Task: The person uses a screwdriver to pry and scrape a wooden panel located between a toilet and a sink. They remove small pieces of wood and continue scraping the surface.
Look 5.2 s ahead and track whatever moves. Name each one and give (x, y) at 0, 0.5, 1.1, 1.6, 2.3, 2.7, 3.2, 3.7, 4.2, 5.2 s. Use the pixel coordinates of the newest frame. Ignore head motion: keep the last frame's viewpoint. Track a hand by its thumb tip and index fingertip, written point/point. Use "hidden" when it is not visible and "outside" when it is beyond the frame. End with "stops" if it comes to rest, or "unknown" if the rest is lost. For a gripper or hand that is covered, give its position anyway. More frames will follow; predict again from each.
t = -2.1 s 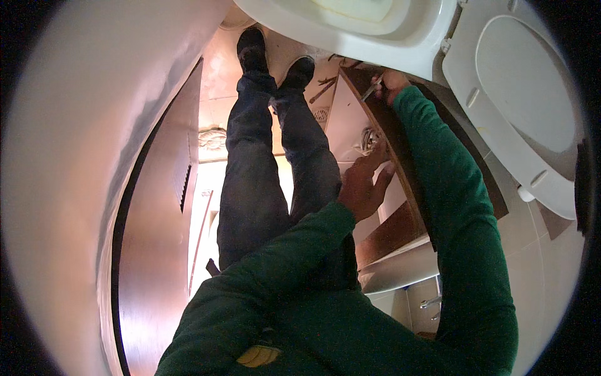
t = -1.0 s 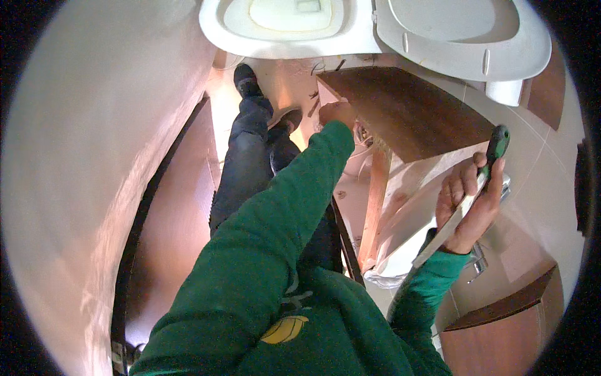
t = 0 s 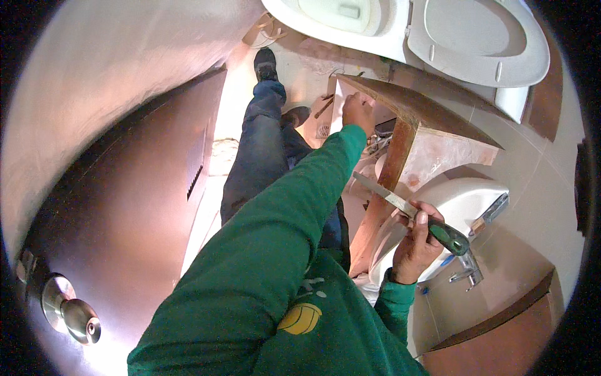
long flat metal tool with green and black handle: (415, 213) (419, 211) (364, 184) (353, 183) (359, 159) (366, 161) (367, 164) (380, 142) (375, 134) (372, 125)
left hand: (370, 105)/(366, 102) (327, 105)/(325, 106) (350, 101)/(353, 100) (359, 105)/(360, 102) (362, 102)/(361, 104) (365, 98)/(361, 100) (364, 102)/(365, 100) (336, 94)/(332, 97) (360, 100)/(359, 90) (363, 103)/(356, 89)
right hand: (426, 214)/(422, 204) (417, 225)/(422, 206) (349, 199)/(358, 184) (338, 194)/(349, 178) (381, 184)/(354, 167) (362, 182)/(363, 170) (358, 190)/(360, 176) (383, 178)/(390, 149) (371, 163)/(379, 138) (371, 149)/(376, 129)

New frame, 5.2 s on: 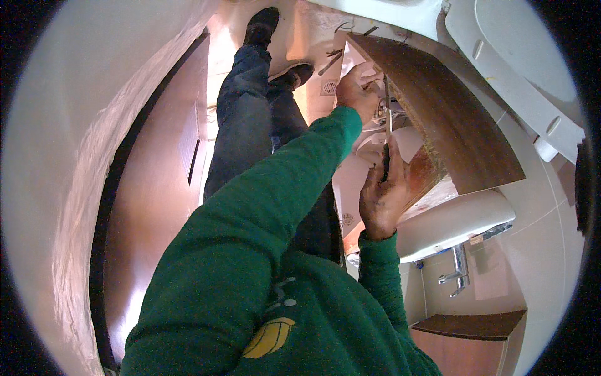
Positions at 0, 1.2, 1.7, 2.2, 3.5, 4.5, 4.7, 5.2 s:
long flat metal tool with green and black handle: (389, 134) (391, 143) (386, 144) (385, 140) (320, 144) (341, 88) (337, 82) (347, 91)
left hand: (379, 86)/(371, 66) (379, 91)/(377, 69) (390, 94)/(375, 73) (379, 90)/(370, 71) (315, 89)/(315, 96) (358, 72)/(358, 59) (351, 77)/(350, 69) (344, 55)/(344, 49)
right hand: (384, 166)/(393, 140) (389, 168)/(396, 142) (382, 165)/(392, 143) (382, 162)/(388, 142) (319, 156)/(316, 150) (350, 84)/(338, 74) (348, 75)/(332, 72) (330, 64)/(339, 56)

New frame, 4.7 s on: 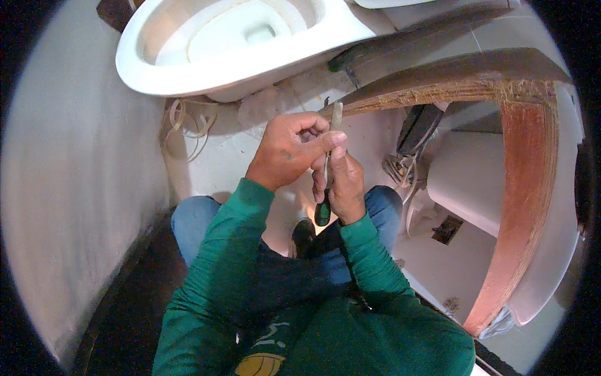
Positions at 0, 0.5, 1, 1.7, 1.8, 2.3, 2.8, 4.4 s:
long flat metal tool with green and black handle: (330, 164) (350, 160) (398, 218) (318, 313) (283, 319) (265, 305) (294, 298) (294, 298)
left hand: (341, 144)/(332, 139) (313, 133)/(308, 127) (306, 111)/(300, 105) unknown
right hand: (336, 149)/(317, 163) (308, 157)/(310, 140) (317, 182)/(320, 177) (302, 294)/(298, 295) (271, 296)/(268, 297) (244, 284)/(240, 286) (223, 259)/(219, 259) (261, 269)/(258, 272)

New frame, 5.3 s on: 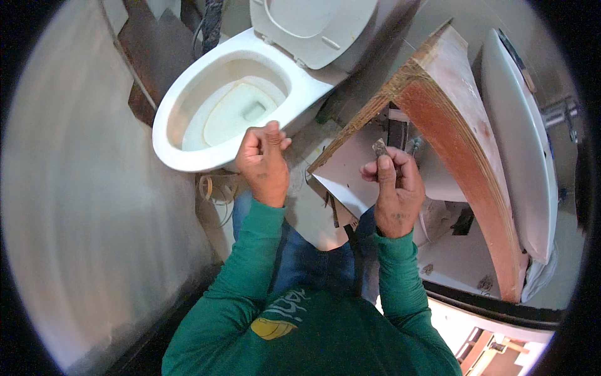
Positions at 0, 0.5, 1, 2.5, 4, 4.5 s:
small metal scraper blade: (380, 149) (384, 140) (363, 144) (355, 139) (347, 156) (347, 147)
left hand: (271, 121)/(273, 130) (317, 148)/(312, 145) (312, 149)/(305, 147) (341, 141)/(342, 134) (307, 154)/(310, 156) (331, 148)/(325, 143)
right hand: (385, 159)/(380, 153) (382, 149)/(385, 144) (363, 154)/(365, 151) (358, 148)/(356, 143) (349, 161)/(351, 159) (349, 155)/(350, 151)

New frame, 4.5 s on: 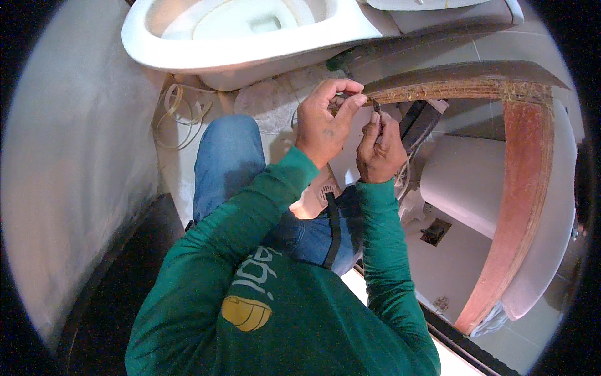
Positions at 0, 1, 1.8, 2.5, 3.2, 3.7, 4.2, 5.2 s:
small metal scraper blade: (377, 107) (386, 142) (411, 101) (410, 100) (405, 117) (416, 107) (413, 110) (416, 124)
left hand: (364, 101)/(357, 90) (315, 150)/(307, 156) (315, 133)/(312, 134) (398, 90)/(397, 68) (400, 108)/(395, 103) (374, 84)/(367, 82) (412, 123)/(396, 69) (401, 95)/(399, 88)
right hand: (376, 118)/(377, 114) (389, 153)/(382, 156) (406, 109)/(411, 111) (406, 109)/(407, 119) (402, 127)/(402, 124) (415, 121)/(414, 119) (408, 122)/(410, 117) (414, 136)/(414, 132)

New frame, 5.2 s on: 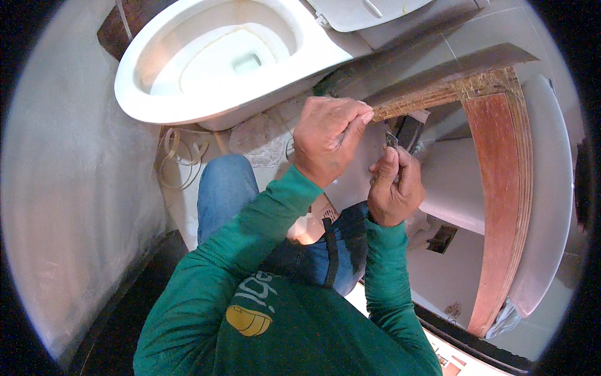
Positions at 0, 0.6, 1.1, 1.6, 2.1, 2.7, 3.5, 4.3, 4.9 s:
small metal scraper blade: (391, 141) (376, 124) (384, 128) (342, 140) (369, 127) (396, 150) (384, 146) (363, 161) (347, 156)
left hand: (368, 117)/(365, 110) (321, 125)/(327, 134) (335, 116)/(332, 117) (326, 153)/(320, 161) (313, 128)/(316, 119) (356, 121)/(349, 112) (302, 151)/(311, 165) (327, 223)/(327, 220) (342, 123)/(341, 114)
right hand: (390, 153)/(390, 149) (372, 136)/(373, 133) (372, 139)/(373, 137) (352, 150)/(355, 149) (370, 138)/(374, 134) (392, 161)/(387, 159) (385, 157)/(370, 157) (359, 164)/(351, 164) (342, 165)/(336, 162)

